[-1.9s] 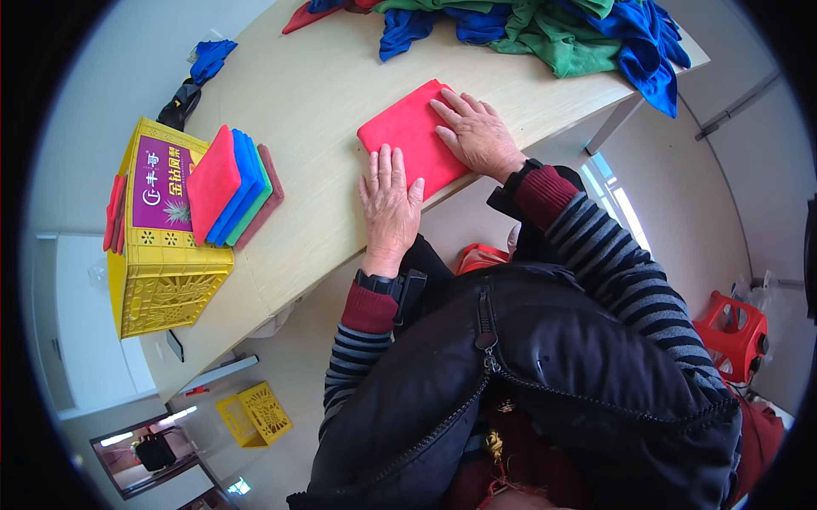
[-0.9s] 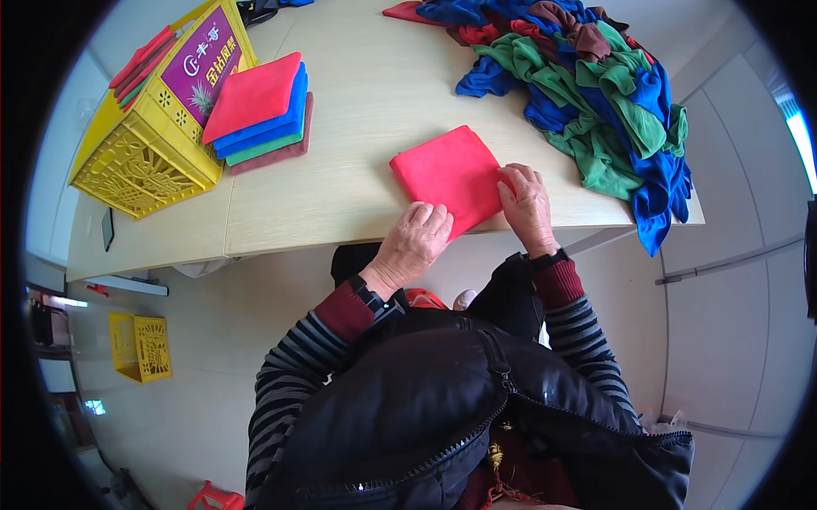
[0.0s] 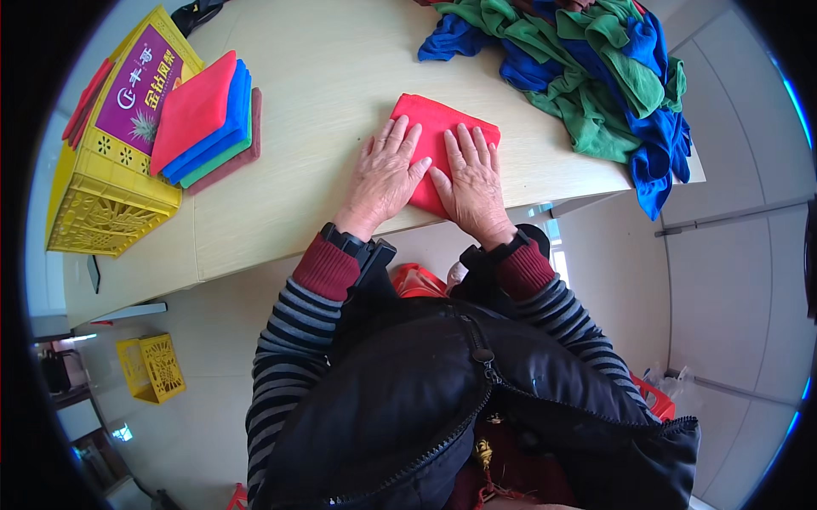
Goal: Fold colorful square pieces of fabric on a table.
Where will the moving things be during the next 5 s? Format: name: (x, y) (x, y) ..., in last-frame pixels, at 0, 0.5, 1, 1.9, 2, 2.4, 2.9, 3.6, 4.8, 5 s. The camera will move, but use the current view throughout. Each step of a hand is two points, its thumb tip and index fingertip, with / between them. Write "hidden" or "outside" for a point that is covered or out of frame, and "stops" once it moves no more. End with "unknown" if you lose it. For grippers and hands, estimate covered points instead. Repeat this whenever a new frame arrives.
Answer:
folded red cloth: (437, 153) (437, 153) (437, 153) (437, 153) (437, 153) (429, 156) (420, 168) stops
left hand: (428, 161)/(415, 124) (406, 153)/(390, 121) (439, 140)/(434, 108) (434, 137)/(422, 105) (432, 137)/(420, 104) (434, 199)/(435, 160) (390, 177)/(388, 141) (404, 181)/(391, 141) (380, 159)/(360, 127) (385, 161)/(369, 127)
right hand: (433, 170)/(451, 130) (451, 170)/(471, 134) (440, 152)/(456, 117) (443, 148)/(460, 115) (444, 147)/(461, 115) (448, 153)/(472, 121) (437, 193)/(457, 148) (412, 157)/(425, 119) (433, 131)/(454, 102) (405, 146)/(424, 108)

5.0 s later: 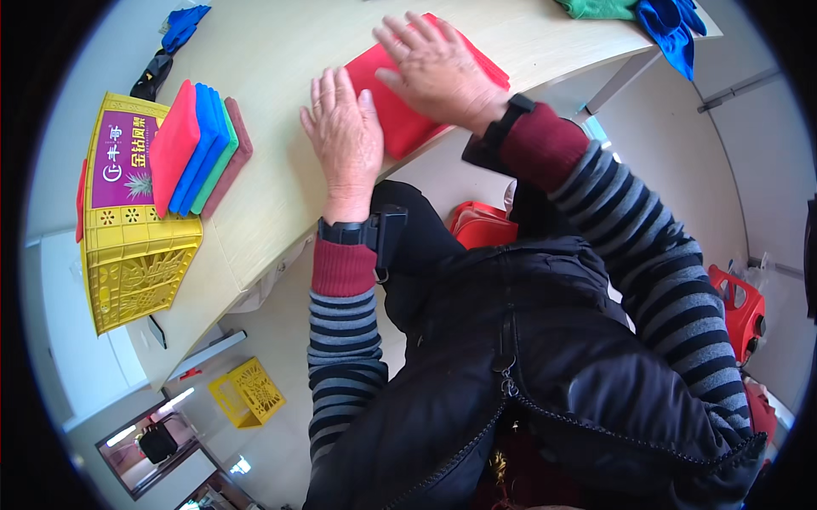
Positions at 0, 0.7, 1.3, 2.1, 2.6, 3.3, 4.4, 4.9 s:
folded red cloth: (419, 87) (419, 87) (419, 87) (419, 87) (419, 87) (400, 85) (407, 78) (407, 78)
left hand: (368, 94)/(338, 72) (383, 104)/(356, 81) (369, 96)/(344, 71) (390, 92)/(356, 68) (371, 100)/(338, 80) (375, 155)/(349, 129) (401, 85)/(377, 57) (384, 88)/(362, 64)
right hand: (382, 71)/(385, 29) (422, 81)/(420, 47) (426, 57)/(417, 20) unknown

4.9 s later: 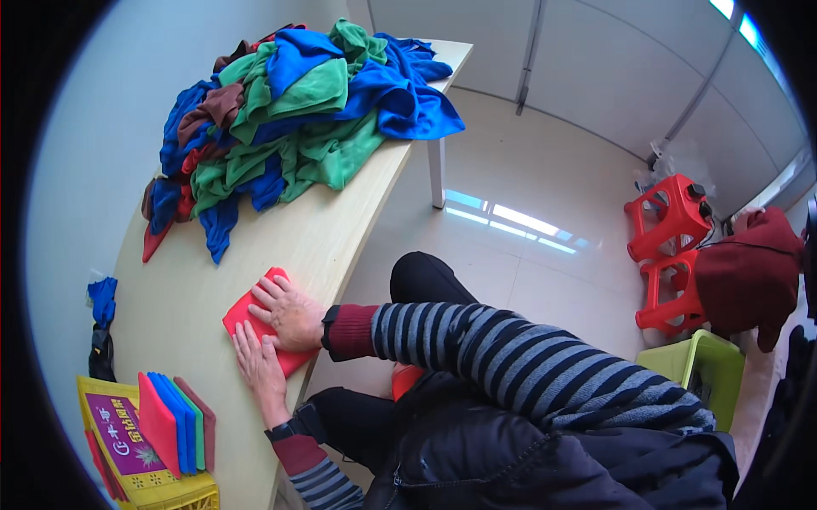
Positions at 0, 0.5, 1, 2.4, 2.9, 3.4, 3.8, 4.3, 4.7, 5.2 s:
right hand: (264, 338)/(251, 304) (266, 342)/(252, 307) (265, 343)/(252, 307) (274, 327)/(259, 297) (276, 329)/(260, 299) (277, 332)/(263, 299) (303, 334)/(288, 297) (257, 341)/(250, 307) (257, 330)/(250, 293) (271, 312)/(262, 282)

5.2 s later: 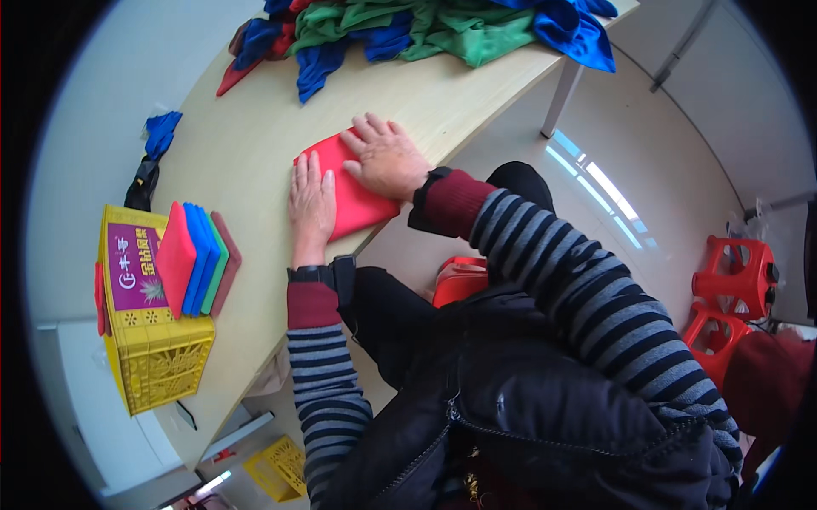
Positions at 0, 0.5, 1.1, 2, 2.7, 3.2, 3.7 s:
folded red cloth: (347, 182) (347, 182) (347, 182) (339, 182) (336, 196) stops
left hand: (329, 172)/(310, 152) (312, 186)/(294, 170) (328, 194)/(308, 175) (335, 220)/(310, 199) (296, 222)/(285, 203) (323, 214)/(295, 195) (322, 215)/(296, 197)
right hand: (347, 164)/(347, 131) (368, 154)/(370, 120) (334, 209)/(328, 172) (367, 150)/(360, 118) (376, 199)/(377, 163) (308, 219)/(304, 182) (340, 175)/(339, 141)

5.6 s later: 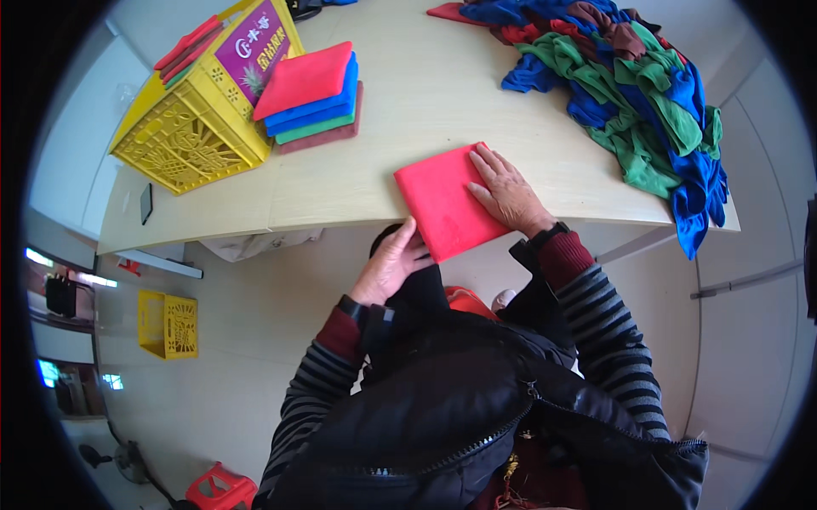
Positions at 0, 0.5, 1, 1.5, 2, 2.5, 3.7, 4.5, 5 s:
folded red cloth: (457, 201) (399, 204) (291, 32) (305, 56) (330, 58) (309, 58) stops
green towel: (671, 117) (671, 117) (671, 117) (671, 117) (671, 117) (671, 117) (696, 82) (634, 44) (539, 145)
left hand: (410, 220)/(424, 219) (357, 194)/(369, 186) (263, 29)/(276, 27) (277, 52)/(294, 45) (312, 92)/(331, 96) (420, 181)/(423, 180) (433, 183)/(434, 181) (429, 187)/(430, 183) (427, 186)/(427, 181)
right hand: (468, 182)/(474, 148) (508, 189)/(509, 164) (509, 191)/(512, 166) (513, 192)/(518, 165) (519, 193)/(521, 174) (682, 144)/(679, 146) (702, 18)/(701, 19) outside (364, 122)/(369, 112)

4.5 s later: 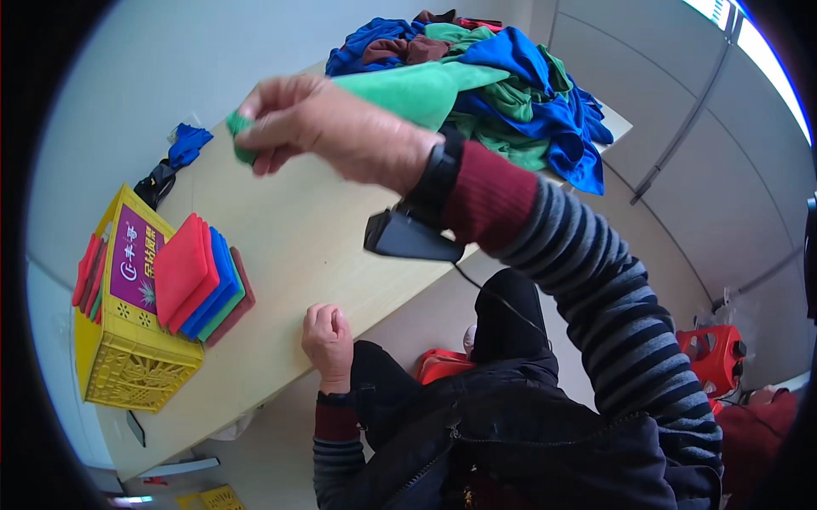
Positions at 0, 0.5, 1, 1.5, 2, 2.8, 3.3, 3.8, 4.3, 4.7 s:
green towel: (402, 93) (381, 254) (361, 255) (364, 211) (390, 193) (374, 153) (391, 246) (371, 267) (376, 272) (365, 265)
left hand: (338, 313)/(336, 311) (335, 313)/(333, 308) (357, 308)/(351, 304) (280, 245)/(281, 244) (215, 240)/(207, 237) (179, 187)/(171, 189) (263, 355)/(262, 349) (268, 371)/(264, 371) (262, 323)/(263, 329) (348, 268)/(346, 268)
right hand: (236, 140)/(241, 133) (238, 346)/(236, 334) (328, 107)/(328, 112) (440, 23)/(432, 27) (580, 11)/(575, 14) (578, 26)/(573, 26) (580, 192)/(578, 192) (562, 240)/(559, 238) (530, 197)/(525, 199) (360, 266)/(354, 252)

